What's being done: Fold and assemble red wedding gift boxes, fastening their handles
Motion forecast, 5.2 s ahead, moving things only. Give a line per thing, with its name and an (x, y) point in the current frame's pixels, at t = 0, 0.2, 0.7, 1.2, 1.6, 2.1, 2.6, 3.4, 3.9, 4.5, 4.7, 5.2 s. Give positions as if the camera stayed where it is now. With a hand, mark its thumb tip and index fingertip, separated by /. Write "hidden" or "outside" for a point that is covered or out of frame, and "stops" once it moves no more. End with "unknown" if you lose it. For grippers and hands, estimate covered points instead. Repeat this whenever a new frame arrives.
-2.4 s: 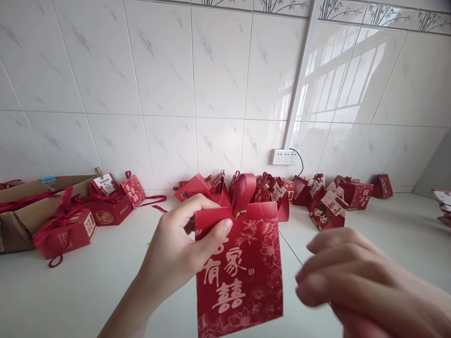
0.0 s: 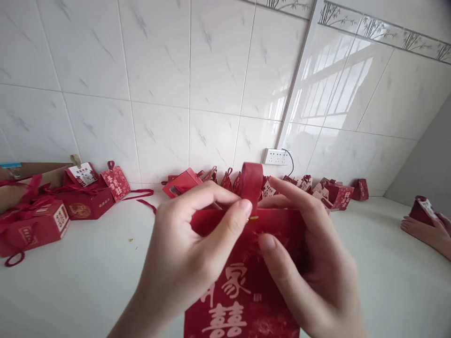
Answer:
red floral gift box with Chinese characters and loop handle: (243, 274) (239, 278) (266, 281) (272, 285) (280, 291) (280, 292) (283, 291) (279, 290) stops
left hand: (243, 198)/(247, 219) (241, 203)/(245, 222) (251, 215)/(268, 210) (253, 223)/(276, 202) (255, 224)/(285, 207) (259, 227)/(284, 207) (260, 230)/(283, 208) (249, 222)/(286, 208) (247, 227)/(287, 205) (249, 224)/(280, 207) (250, 224)/(280, 205) (247, 224)/(276, 204)
right hand: (266, 231)/(271, 183) (263, 230)/(256, 205) (276, 219)/(268, 224) (277, 223)/(269, 224) (280, 222)/(271, 222) (279, 223)/(271, 224) (280, 225)/(273, 230) (276, 228)/(267, 229) (278, 226)/(268, 230) (280, 227)/(269, 228) (280, 229)/(271, 229) (284, 230)/(274, 238)

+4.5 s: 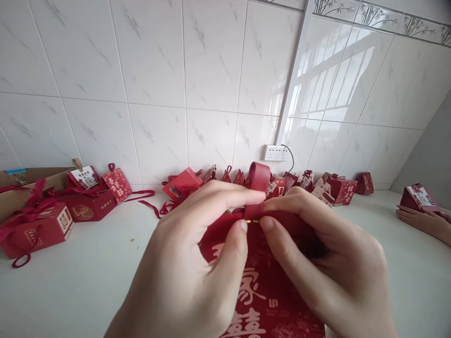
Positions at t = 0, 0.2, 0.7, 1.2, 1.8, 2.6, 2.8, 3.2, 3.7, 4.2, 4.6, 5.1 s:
red floral gift box with Chinese characters and loop handle: (262, 282) (263, 283) (262, 285) (270, 290) (261, 287) (264, 290) (261, 285) (263, 286) (259, 285) (257, 290) (246, 267) (250, 211)
left hand: (236, 218)/(266, 199) (237, 217)/(266, 197) (234, 218)/(261, 196) (238, 226)/(268, 192) (233, 219)/(257, 197) (246, 223)/(262, 195) (247, 215)/(241, 158) (258, 222)/(263, 240) (256, 217)/(253, 233) (242, 209)/(248, 223) (233, 193)/(237, 209) (255, 204)/(248, 176)
right hand: (267, 220)/(257, 221) (268, 222)/(259, 222) (271, 223)/(261, 231) (271, 229)/(272, 241) (267, 224)/(264, 237) (270, 226)/(270, 242) (271, 219)/(271, 235) (275, 224)/(269, 235) (272, 221)/(260, 222) (273, 218)/(258, 218) (268, 218)/(273, 174) (251, 209)/(236, 182)

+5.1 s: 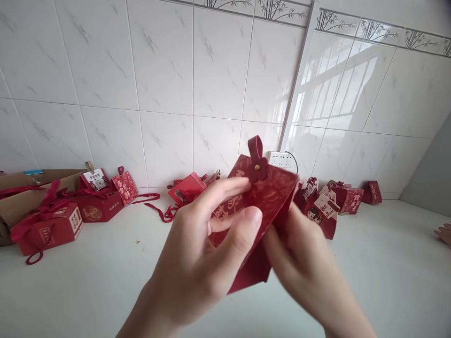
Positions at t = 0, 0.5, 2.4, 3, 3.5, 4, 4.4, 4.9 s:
red floral gift box with Chinese characters and loop handle: (259, 216) (283, 207) (290, 231) (262, 244) (250, 204) (240, 246) (250, 288) (258, 285)
left hand: (266, 209)/(257, 183) (267, 228)/(252, 147) (255, 213)/(251, 177) (242, 191)/(233, 177) (233, 181)/(229, 204) (229, 191)/(221, 220) (248, 209)/(250, 202) (250, 224)/(269, 201)
right hand: (259, 214)/(245, 188) (296, 181)/(274, 183) unknown

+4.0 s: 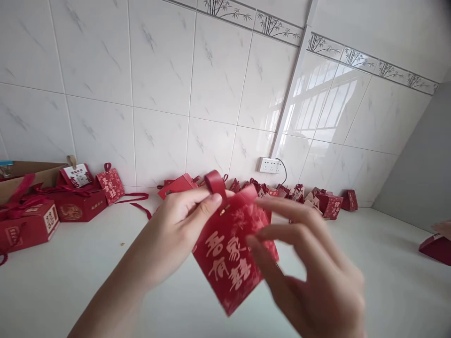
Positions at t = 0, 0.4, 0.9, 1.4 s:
red floral gift box with Chinese characters and loop handle: (233, 246) (241, 285) (248, 283) (254, 281)
left hand: (224, 193)/(215, 221) (242, 211)/(244, 204) (242, 226)/(261, 204) (243, 220)/(262, 202)
right hand: (251, 242)/(246, 243) (255, 233)/(260, 236) (259, 226)/(257, 229) (266, 225)/(260, 222)

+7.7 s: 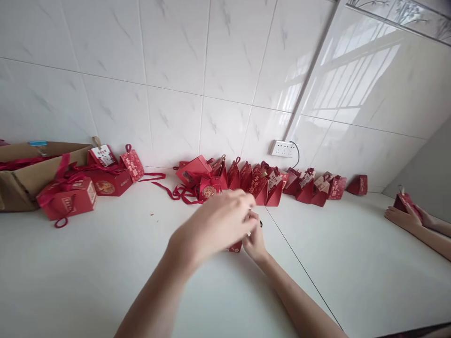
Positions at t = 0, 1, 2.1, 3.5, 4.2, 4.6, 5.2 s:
red and white gift box with cartoon couple: (237, 235) (239, 242) (239, 247) stops
left hand: (254, 221)/(255, 221) (234, 219)/(235, 222) (243, 210)/(241, 215) (246, 213)/(238, 211) (236, 223)/(231, 224) (237, 222)/(232, 224) (234, 225)/(230, 224)

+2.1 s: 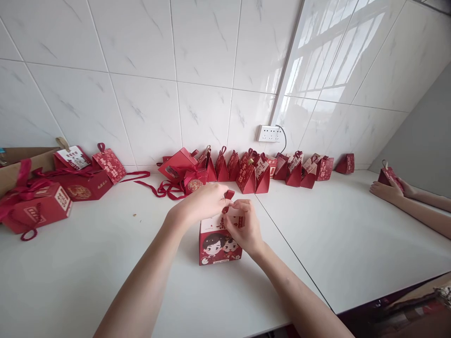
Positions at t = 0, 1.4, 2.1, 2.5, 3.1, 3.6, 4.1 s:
left hand: (224, 201)/(222, 205) (227, 204)/(217, 202) (218, 214)/(212, 216) (218, 214)/(212, 217) (215, 217)/(210, 216) stops

